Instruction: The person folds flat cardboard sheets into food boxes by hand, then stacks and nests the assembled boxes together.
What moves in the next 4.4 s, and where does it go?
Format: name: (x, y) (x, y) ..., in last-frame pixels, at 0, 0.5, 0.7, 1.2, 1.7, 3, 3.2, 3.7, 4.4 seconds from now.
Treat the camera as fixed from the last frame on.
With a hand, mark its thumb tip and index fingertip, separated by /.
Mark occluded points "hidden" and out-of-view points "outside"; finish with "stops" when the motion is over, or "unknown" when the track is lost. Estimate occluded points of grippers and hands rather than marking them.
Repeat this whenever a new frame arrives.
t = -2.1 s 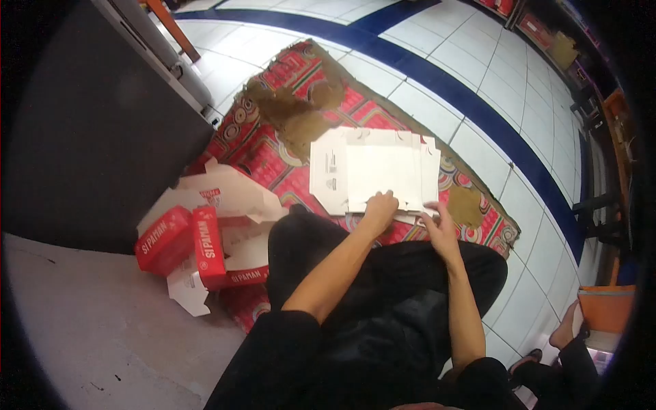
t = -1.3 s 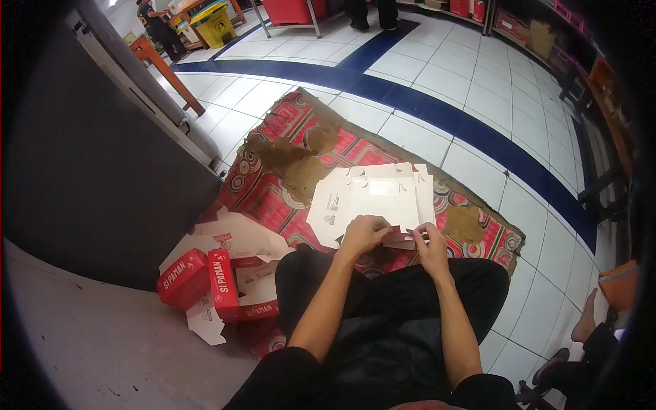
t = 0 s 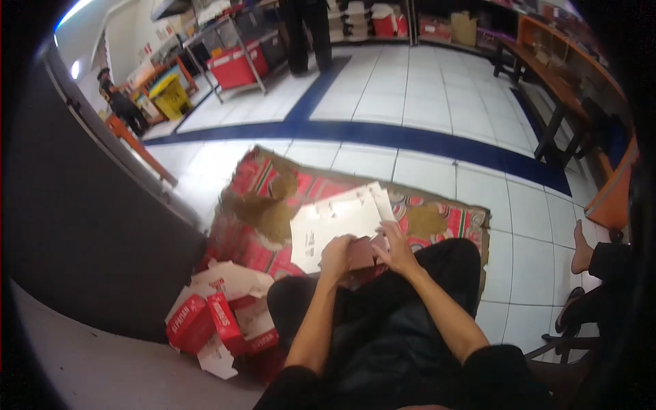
red and white cardboard food box: (338, 232) (280, 173) (221, 160) (180, 212) (235, 216) (308, 247) (304, 244) (291, 253) (291, 253)
left hand: (352, 249)/(356, 242) (238, 227)/(231, 218) (207, 232)/(194, 218) (187, 272)/(179, 265) (225, 266)/(214, 257) (308, 289)/(310, 276) (306, 289)/(308, 277) (300, 288)/(299, 277) (299, 288)/(298, 276)
right hand: (377, 241)/(380, 230) (481, 296)/(480, 284) (478, 318)/(463, 311) (520, 323)/(502, 307) (535, 312)/(521, 299) (485, 211)/(486, 203) (492, 216)/(486, 207) (474, 241)/(466, 239) (481, 228)/(471, 229)

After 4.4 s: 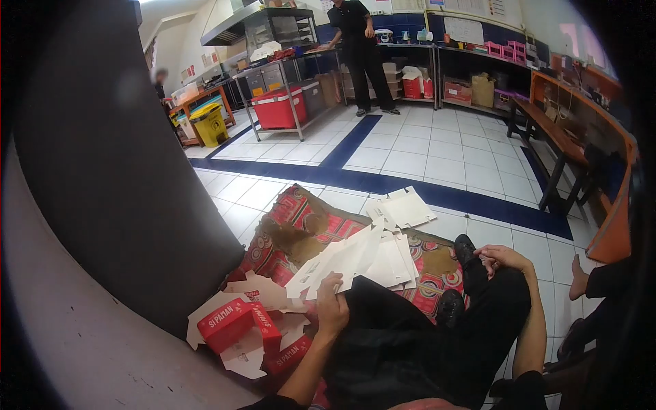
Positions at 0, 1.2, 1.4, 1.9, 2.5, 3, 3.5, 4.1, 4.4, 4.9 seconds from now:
red and white cardboard food box: (336, 262) (338, 263) (338, 262) (336, 264) (339, 262) (350, 271) (340, 262) (323, 266) (334, 273) (337, 270)
left hand: (337, 293)/(340, 281) (337, 292)/(339, 281) (337, 292)/(339, 281) (337, 293)/(338, 281) (343, 292)/(344, 282) (341, 280)/(342, 276) (331, 276)/(332, 269) (315, 272)/(317, 263) (323, 273)/(328, 263) (324, 273)/(328, 264)
right hand: (484, 252)/(476, 256) (490, 250)/(481, 254) (490, 250)/(481, 254) (491, 248)/(482, 254) (477, 246)/(470, 251) (444, 250)/(438, 240) (355, 247)/(354, 249) (335, 257)/(329, 254) (340, 272)/(334, 261) (343, 265)/(340, 251)

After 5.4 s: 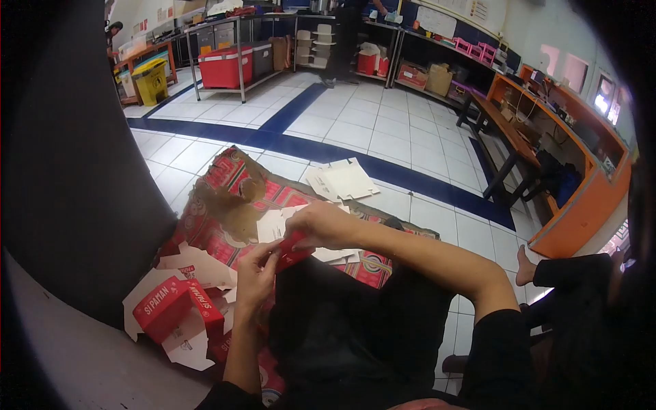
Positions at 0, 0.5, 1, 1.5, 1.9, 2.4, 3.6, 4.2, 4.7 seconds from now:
red and white cardboard food box: (291, 249) (295, 258) (236, 209) (214, 286) (241, 248) (236, 252) (250, 238) (240, 227) (242, 233)
left hand: (277, 251)/(281, 243) (285, 254)/(284, 245) (241, 222)/(234, 212) (275, 262)/(257, 247) (241, 246)/(226, 236) (267, 245)/(257, 232) (287, 270)/(278, 260) (270, 265)/(265, 247) (244, 263)/(248, 243)
right hand: (299, 246)/(293, 237) (299, 253)/(291, 245) (288, 238)/(282, 206) (280, 239)/(271, 220) (286, 255)/(274, 247) (287, 247)/(280, 238) (286, 265)/(277, 207) (276, 265)/(273, 203) (277, 257)/(250, 252)

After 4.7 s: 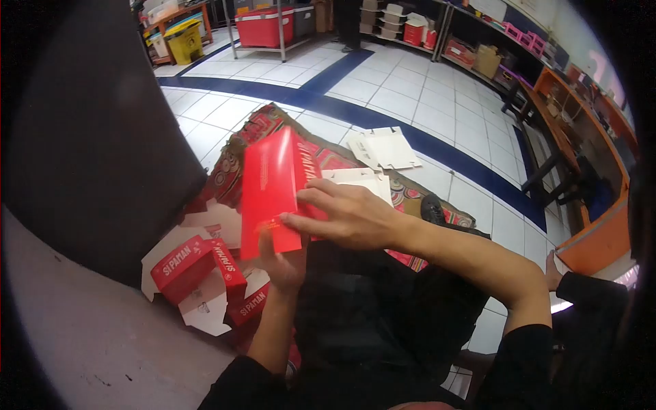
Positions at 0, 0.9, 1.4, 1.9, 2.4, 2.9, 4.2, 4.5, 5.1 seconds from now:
red and white cardboard food box: (279, 195) (257, 227) (262, 226) (271, 222) (271, 251) (246, 216) (262, 211) (268, 206) (294, 198)
left hand: (278, 228)/(284, 207) (293, 210)/(285, 204) (291, 217)/(273, 202) (312, 216)/(299, 201) (345, 235)/(327, 206) (283, 224)/(260, 215) (286, 229)/(262, 212) (293, 224)/(273, 211) (316, 220)/(304, 205)
right hand: (316, 225)/(287, 218) (319, 220)/(310, 204) (331, 216)/(310, 211) (340, 218)/(330, 210) (332, 224)/(332, 203) (428, 188)/(430, 186) (431, 204)/(451, 199) (428, 205)/(452, 198) (433, 202)/(451, 198)

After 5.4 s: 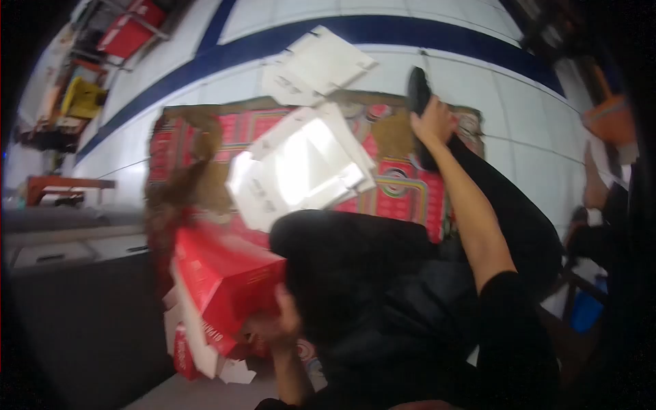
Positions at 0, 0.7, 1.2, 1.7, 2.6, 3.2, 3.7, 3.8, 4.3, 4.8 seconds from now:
red and white cardboard food box: (226, 287) (333, 233) (322, 232) (327, 236) (300, 236) (297, 225) (312, 218) (314, 219) (319, 225) (332, 236)
left hand: (280, 291)/(272, 283) (342, 276)/(336, 246) (313, 285)/(315, 254) (307, 280)/(315, 255) (311, 264)/(302, 253) (300, 272)/(295, 268) (294, 270)/(289, 269) (291, 269)/(285, 268) (332, 283)/(321, 283) (366, 283)/(352, 283)
right hand: (414, 115)/(436, 101) (409, 119)/(399, 113) (361, 211)/(352, 151) (363, 219)/(342, 187) (332, 226)/(319, 214) (346, 233)/(337, 218) (368, 232)/(363, 217) (373, 237)/(365, 225) (357, 256)/(353, 233) (374, 251)/(376, 229)

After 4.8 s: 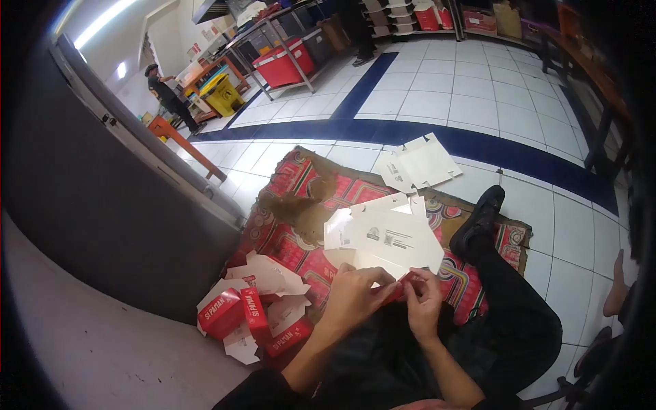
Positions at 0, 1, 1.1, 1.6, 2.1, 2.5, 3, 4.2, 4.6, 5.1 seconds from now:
red and white cardboard food box: (387, 256) (236, 263) (200, 271) hidden hidden hidden hidden hidden hidden hidden
red and white cardboard box sheet: (419, 164) (419, 164) (419, 164) (419, 164) (421, 166) (420, 244) (388, 270) (372, 269) (363, 272) (360, 268)
left hand: (395, 286)/(387, 284) (255, 279)/(250, 275) (213, 280)/(201, 269) (385, 222)/(386, 208) (388, 184)/(390, 171) (367, 251)/(366, 247) (359, 284)/(359, 280) (374, 285)/(369, 284) (370, 282)/(370, 279) (381, 295)/(377, 298)
right hand: (408, 283)/(415, 269) (363, 317)/(359, 297) (364, 316)/(361, 299) (375, 308)/(372, 299) (379, 300)/(375, 292) (459, 255)/(444, 252) (414, 279)/(409, 274) (401, 302)/(405, 297) (401, 295)/(408, 289) (391, 309)/(394, 303)

